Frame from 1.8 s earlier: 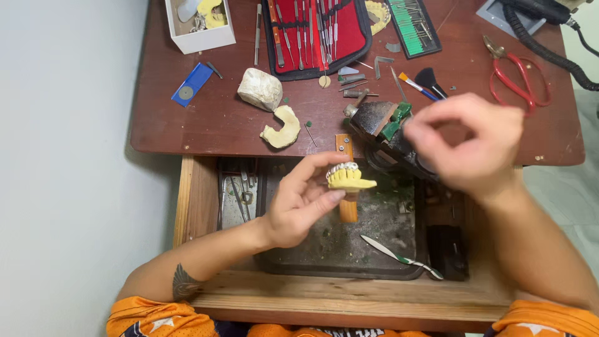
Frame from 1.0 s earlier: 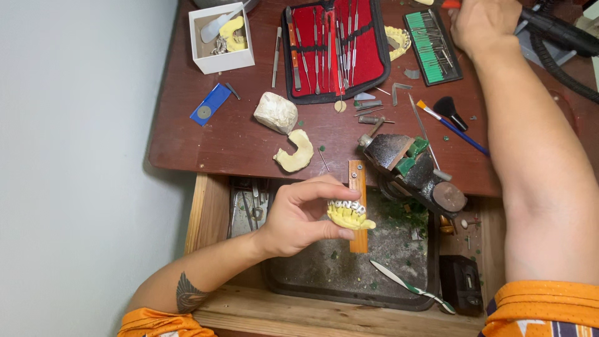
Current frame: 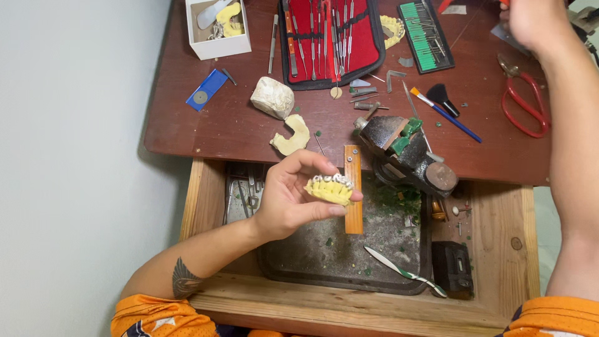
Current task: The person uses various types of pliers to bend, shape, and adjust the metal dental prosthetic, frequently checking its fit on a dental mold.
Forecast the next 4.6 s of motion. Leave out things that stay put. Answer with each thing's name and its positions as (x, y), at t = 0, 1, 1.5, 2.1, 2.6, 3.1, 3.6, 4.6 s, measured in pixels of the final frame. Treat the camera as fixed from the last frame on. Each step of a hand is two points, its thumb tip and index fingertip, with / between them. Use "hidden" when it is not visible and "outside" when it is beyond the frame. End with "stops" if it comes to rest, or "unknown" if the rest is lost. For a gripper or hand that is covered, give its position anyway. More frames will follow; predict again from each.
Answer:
yellow dental mold: (328, 191) (335, 203) (338, 199) (334, 191) (334, 191) (337, 194) (336, 194) (331, 195)
metal dental prosthetic: (333, 180) (350, 194) (354, 191) (349, 185) (348, 181) (350, 185) (347, 185) (345, 188)
orange-handled bent-nose pliers: (503, 3) (558, 115) (431, 226) (425, 218) (422, 211) (423, 214) (420, 218) (417, 226)
left hand: (343, 213)/(331, 174) (341, 225)/(344, 176) (348, 228)/(356, 175) (342, 211)/(350, 175) (343, 206)/(348, 171) (346, 211)/(350, 172) (349, 216)/(349, 177) (341, 213)/(345, 176)
right hand: outside outside/(555, 138) (440, 253)/(464, 234) (423, 229)/(437, 224) (413, 225)/(450, 225) (415, 222)/(453, 234) (410, 233)/(459, 245) (417, 236)/(460, 251)

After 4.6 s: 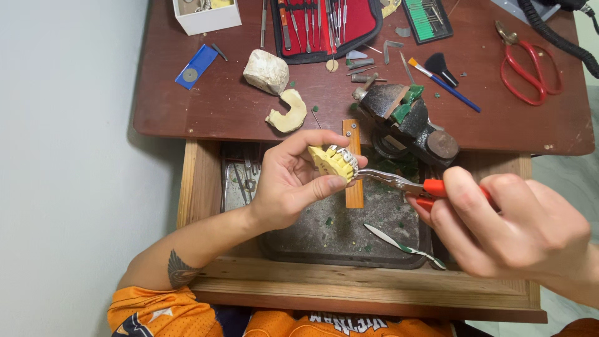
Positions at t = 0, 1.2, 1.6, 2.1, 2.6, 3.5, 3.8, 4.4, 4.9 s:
yellow dental mold: (331, 165) (334, 165) (345, 178) (353, 191) (356, 194) (358, 189) (355, 188) (355, 184) (354, 178)
metal dental prosthetic: (346, 156) (348, 157) (357, 167) (361, 180) (366, 184) (366, 176) (373, 181) (374, 180) (368, 172)
orange-handled bent-nose pliers: (421, 191) (428, 187) (487, 147) (427, 148) (428, 159) (431, 145) (409, 142) (398, 141) (399, 137)
left hand: (343, 182)/(345, 145) (345, 190)/(348, 146) (344, 197)/(345, 153) (350, 213)/(349, 163) (357, 214)/(362, 168) (351, 201)/(363, 168) (350, 186)/(361, 163) (353, 173)/(368, 162) (352, 172)/(367, 146)
right hand: (422, 200)/(465, 214) (421, 198)/(476, 207) (435, 171)/(484, 181) (381, 188)/(388, 182) (384, 193)/(396, 188) (387, 186)/(389, 177) (377, 191)/(424, 184) (377, 188)/(420, 178) (375, 178)/(416, 174)

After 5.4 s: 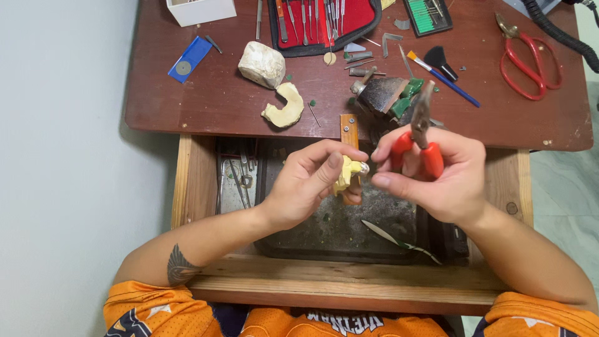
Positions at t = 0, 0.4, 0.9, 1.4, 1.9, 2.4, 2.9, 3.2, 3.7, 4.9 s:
yellow dental mold: (347, 174) (350, 184) (360, 183) (350, 181) (312, 175) (313, 178) (303, 178) (302, 173) (302, 175) (319, 184)
metal dental prosthetic: (363, 168) (366, 171) (372, 162) (378, 176) (362, 179) (355, 175) (352, 181) (349, 176) (356, 177) (347, 181)
orange-handled bent-nose pliers: (417, 139) (393, 160) (395, 154) (408, 144) (375, 155) (380, 165) (437, 153) (442, 158) (432, 182) (418, 192)
left hand: (339, 156)/(362, 155) (343, 165)/(355, 167) (353, 193)/(359, 162) (345, 183)/(351, 156) (354, 183)/(328, 176) (360, 196)/(330, 174) (350, 205)/(348, 169) (347, 197)/(346, 167) (345, 183)/(349, 172) (356, 188)/(360, 178)
right hand: (368, 181)/(393, 175) (365, 182)/(380, 171) (368, 169)/(378, 162) (382, 172)/(388, 173) (366, 176)/(362, 163) (364, 183)/(381, 174) (425, 167)/(466, 173) (441, 175)/(477, 183) (445, 198)/(479, 205) (419, 209)/(460, 212)

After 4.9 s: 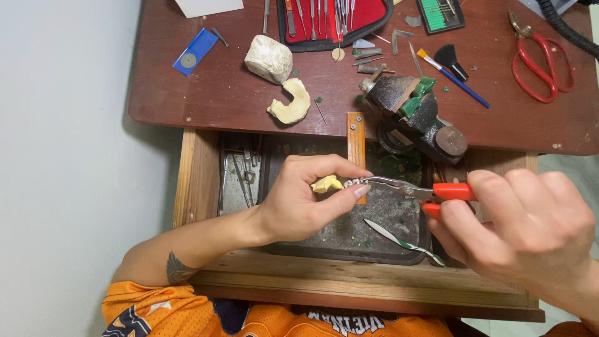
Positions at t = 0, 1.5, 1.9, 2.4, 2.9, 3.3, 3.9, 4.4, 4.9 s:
yellow dental mold: (326, 183) (322, 177) (323, 176) (312, 165) (314, 167) (315, 176) (317, 177) (319, 173) (320, 183)
metal dental prosthetic: (355, 182) (359, 167) (365, 166) (354, 168) (357, 176) (356, 178) (355, 170) (355, 165) (356, 171)
orange-handled bent-nose pliers: (427, 195) (444, 175) (434, 179) (428, 188) (422, 195) (441, 196) (433, 192) stops
left hand: (364, 188)/(368, 179) (361, 180)/(370, 159) (366, 190)/(372, 155) (351, 181)/(355, 164) (357, 195)/(358, 167) (361, 193)/(371, 162) (360, 180)/(369, 150) stops
right hand: (428, 212)/(470, 216) (446, 199)/(484, 202) (438, 206)/(467, 210) (430, 201)/(467, 209) (425, 209)/(465, 216) (443, 217)/(470, 203) (438, 215)/(479, 208) (431, 206)/(473, 209) (436, 202)/(479, 213)

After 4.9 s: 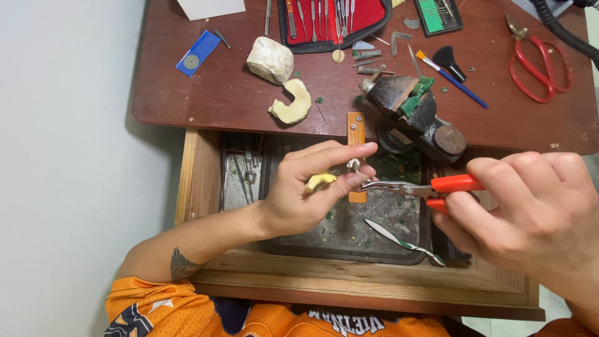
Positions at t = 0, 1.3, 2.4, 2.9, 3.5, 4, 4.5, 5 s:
yellow dental mold: (320, 181) (322, 171) (317, 170) (320, 195) (318, 232) (318, 228) (320, 221) (317, 201)
metal dental prosthetic: (356, 168) (347, 158) (361, 167) (352, 205) (346, 251) (350, 249) (356, 243) (364, 219)
orange-handled bent-nose pliers: (428, 191) (419, 193) (431, 186) (420, 209) (407, 231) (412, 232) (416, 229) (423, 211)
left hand: (362, 177)/(372, 148) (360, 172)/(354, 164) (362, 178)/(367, 162) (354, 192)/(371, 194) (350, 261)/(355, 248) (354, 251)/(359, 246) (356, 257)/(366, 234) (358, 226)/(371, 211)
right hand: (434, 199)/(477, 210) (428, 193)/(471, 215) (437, 204)/(476, 206) (426, 220)/(468, 220) (422, 241)/(451, 228) (425, 246)/(450, 231) (428, 239)/(458, 228) (432, 225)/(465, 215)

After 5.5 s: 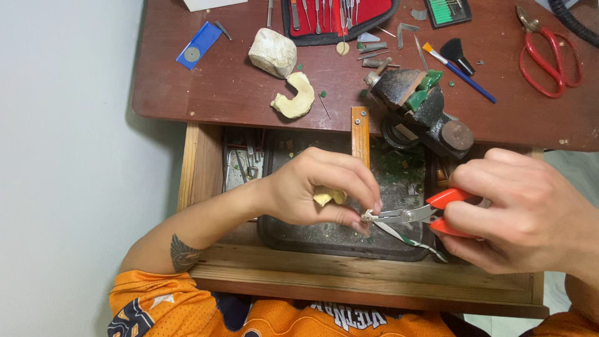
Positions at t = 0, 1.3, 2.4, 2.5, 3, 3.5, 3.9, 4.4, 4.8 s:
yellow dental mold: (328, 197) (329, 203) (325, 191) (326, 189) (331, 190) (333, 195) (334, 194) (338, 196) (326, 159)
metal dental prosthetic: (369, 215) (368, 228) (375, 207) (376, 204) (377, 202) (377, 205) (374, 207) (376, 203) (366, 156)
orange-handled bent-nose pliers: (428, 213) (425, 222) (439, 202) (440, 200) (437, 203) (436, 204) (434, 209) (435, 203) (573, 58)
left hand: (361, 223)/(371, 211) (360, 241)/(368, 223) (366, 223)/(379, 200) (366, 221)/(380, 198) (369, 219)/(382, 199) (371, 217)/(387, 201) (369, 216)/(377, 202) (370, 211)/(380, 198) (360, 161)/(378, 140)
right hand: (438, 226)/(477, 220) (435, 234)/(466, 224) (452, 221)/(486, 214) (452, 220)/(487, 213) (445, 225)/(482, 218) (449, 226)/(482, 216) (444, 231)/(482, 225) (447, 223)/(479, 215) (551, 88)/(577, 93)

